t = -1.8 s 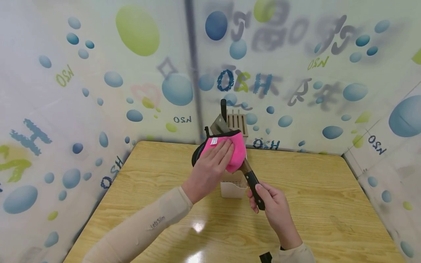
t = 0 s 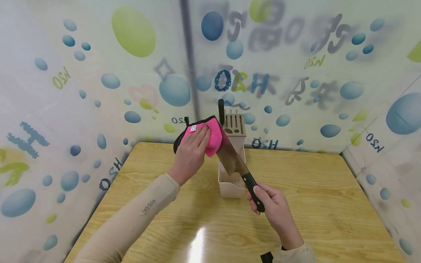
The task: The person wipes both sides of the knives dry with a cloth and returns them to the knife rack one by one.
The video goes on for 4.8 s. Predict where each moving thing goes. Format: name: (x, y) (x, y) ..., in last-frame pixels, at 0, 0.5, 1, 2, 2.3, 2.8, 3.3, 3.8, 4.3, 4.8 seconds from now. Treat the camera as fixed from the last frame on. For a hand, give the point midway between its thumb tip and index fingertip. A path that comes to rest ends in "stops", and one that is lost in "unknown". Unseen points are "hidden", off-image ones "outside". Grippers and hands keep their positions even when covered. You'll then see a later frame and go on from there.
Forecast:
cleaver with black handle: (236, 161) (232, 164) (235, 160) (228, 163) (228, 163) (229, 162) (232, 164) (233, 173) (235, 177) (235, 180)
pink cloth with black trim: (203, 136) (196, 129) (193, 127) (197, 137) (196, 136) (200, 145) (206, 150) (213, 154) (217, 154) (219, 158)
left hand: (205, 137) (195, 129) (190, 128) (196, 138) (196, 141) (204, 147) (214, 154) (223, 158) (228, 163) (230, 166)

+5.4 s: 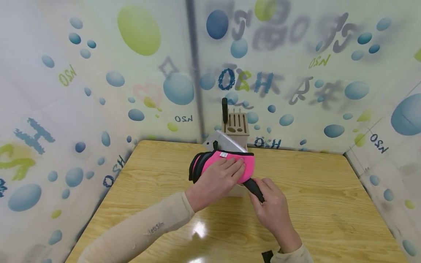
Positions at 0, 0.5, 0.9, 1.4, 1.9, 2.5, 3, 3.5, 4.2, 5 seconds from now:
cleaver with black handle: (233, 148) (232, 146) (240, 175) (236, 162) (233, 160) (232, 160) (236, 167) (241, 175) (227, 142) (238, 167)
pink cloth with black trim: (224, 164) (224, 162) (219, 155) (212, 147) (204, 141) (205, 144) (213, 149) (219, 157) (222, 160) (215, 149)
left hand: (237, 171) (237, 168) (232, 162) (221, 152) (212, 143) (214, 147) (223, 154) (232, 163) (235, 167) (226, 155)

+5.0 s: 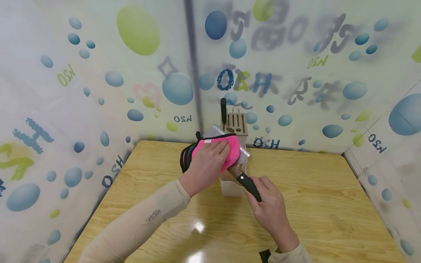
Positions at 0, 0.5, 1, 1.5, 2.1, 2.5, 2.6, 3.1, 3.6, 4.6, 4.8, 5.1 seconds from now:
cleaver with black handle: (236, 167) (234, 159) (231, 158) (231, 159) (234, 159) (237, 171) (238, 172) (228, 146) (227, 145) (235, 164) (234, 162) (233, 160)
pink cloth with black trim: (214, 149) (208, 142) (202, 139) (202, 140) (209, 148) (215, 153) (215, 155) (222, 164) (222, 164) (212, 150) (210, 148) (207, 145)
left hand: (224, 155) (216, 146) (209, 140) (209, 142) (218, 152) (225, 158) (226, 160) (234, 169) (235, 170) (222, 155) (220, 152) (215, 149)

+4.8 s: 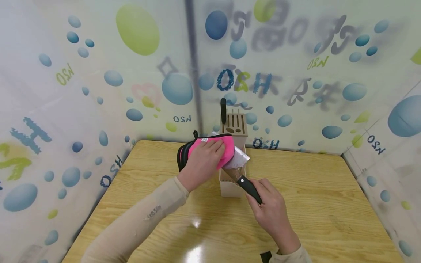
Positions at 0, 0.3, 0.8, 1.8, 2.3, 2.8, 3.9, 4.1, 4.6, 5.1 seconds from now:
cleaver with black handle: (234, 162) (233, 161) (232, 161) (239, 173) (228, 146) (245, 177) (238, 160) (238, 161) (240, 165) (247, 172)
pink cloth with black trim: (210, 148) (207, 145) (203, 142) (217, 156) (223, 164) (222, 160) (212, 140) (214, 139) (221, 141) (229, 152)
left hand: (220, 153) (215, 149) (211, 144) (228, 163) (235, 168) (233, 165) (218, 143) (219, 142) (228, 147) (238, 158)
right hand: (243, 187) (243, 187) (244, 188) (245, 186) (246, 184) (247, 184) (251, 182) stops

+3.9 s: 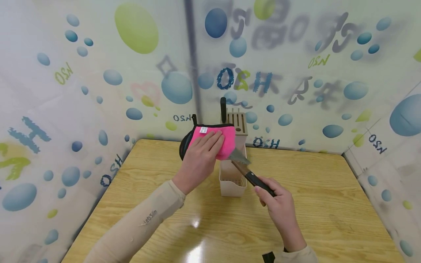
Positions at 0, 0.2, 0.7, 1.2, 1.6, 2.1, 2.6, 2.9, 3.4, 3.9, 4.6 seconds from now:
cleaver with black handle: (237, 160) (238, 161) (240, 164) (247, 172) (254, 178) (247, 167) (241, 161) (240, 160) (242, 159) (244, 158) (248, 157)
pink cloth with black trim: (211, 140) (213, 139) (221, 141) (228, 152) (233, 158) (226, 151) (219, 146) (215, 144) (205, 142) (198, 147) (192, 159)
left hand: (218, 143) (219, 141) (228, 146) (238, 158) (241, 162) (232, 155) (219, 149) (213, 146) (202, 144) (194, 148) (187, 163)
right hand: (251, 182) (251, 182) (250, 187) (251, 185) (252, 182) (253, 184) (254, 185) (254, 186) (258, 182) (263, 178) (267, 176)

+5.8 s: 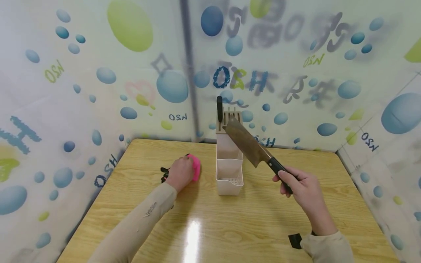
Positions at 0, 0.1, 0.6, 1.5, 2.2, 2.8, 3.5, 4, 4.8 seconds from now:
cleaver with black handle: (255, 151) (255, 150) (263, 145) (268, 138) (268, 135) (266, 128) (259, 119) (255, 112) (252, 103)
pink cloth with black trim: (188, 167) (188, 167) (179, 171) stops
left hand: (187, 166) (190, 163) (206, 157) (220, 157) stops
right hand: (274, 169) (275, 169) (281, 163) (286, 154) (289, 146) (287, 132) (281, 115) (271, 98) (266, 79)

